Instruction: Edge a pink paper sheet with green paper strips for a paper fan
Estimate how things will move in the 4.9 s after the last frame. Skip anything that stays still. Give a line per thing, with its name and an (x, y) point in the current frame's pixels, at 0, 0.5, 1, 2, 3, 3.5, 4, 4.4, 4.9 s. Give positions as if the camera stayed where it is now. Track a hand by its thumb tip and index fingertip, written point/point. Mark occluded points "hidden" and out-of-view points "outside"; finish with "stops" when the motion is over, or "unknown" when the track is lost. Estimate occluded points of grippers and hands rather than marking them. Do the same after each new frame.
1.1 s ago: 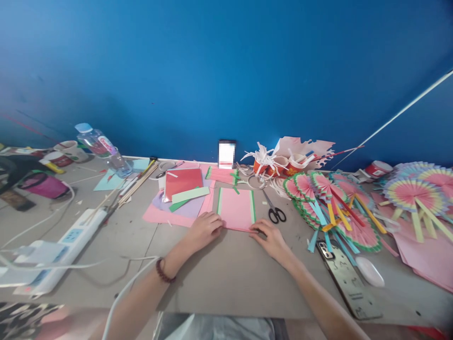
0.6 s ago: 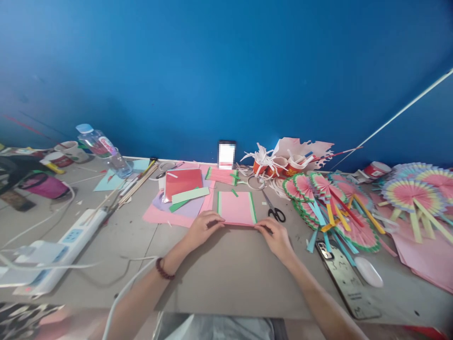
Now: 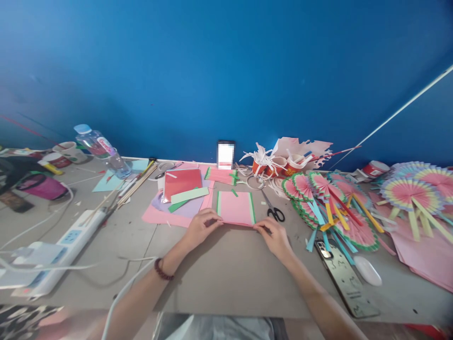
pink paper sheet with green edges: (236, 208) (234, 210) (234, 210) (260, 193) (238, 205) stops
left hand: (222, 222)/(223, 222) (223, 224)/(221, 228) (224, 224)/(220, 229) (228, 233)/(233, 219) (224, 227)/(230, 224) (223, 225)/(227, 223) (226, 226)/(227, 228) (226, 222)/(228, 225) (228, 225)/(228, 225)
right hand: (256, 226)/(255, 229) (258, 224)/(256, 229) (259, 224)/(257, 229) (262, 220)/(265, 221) (255, 232)/(255, 225) (261, 225)/(258, 226) (259, 226)/(254, 229) (259, 223)/(256, 225) (259, 222)/(256, 224)

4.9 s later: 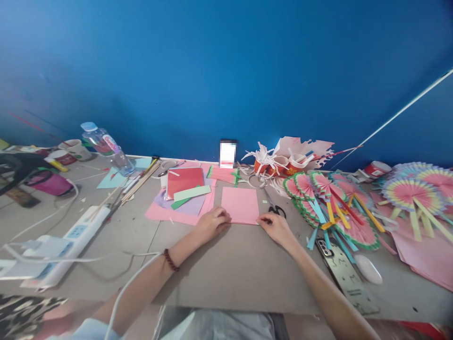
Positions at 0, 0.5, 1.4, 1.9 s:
left hand: (229, 222)/(230, 222) (228, 221)/(230, 221) (223, 222)/(224, 224) (220, 227)/(222, 232)

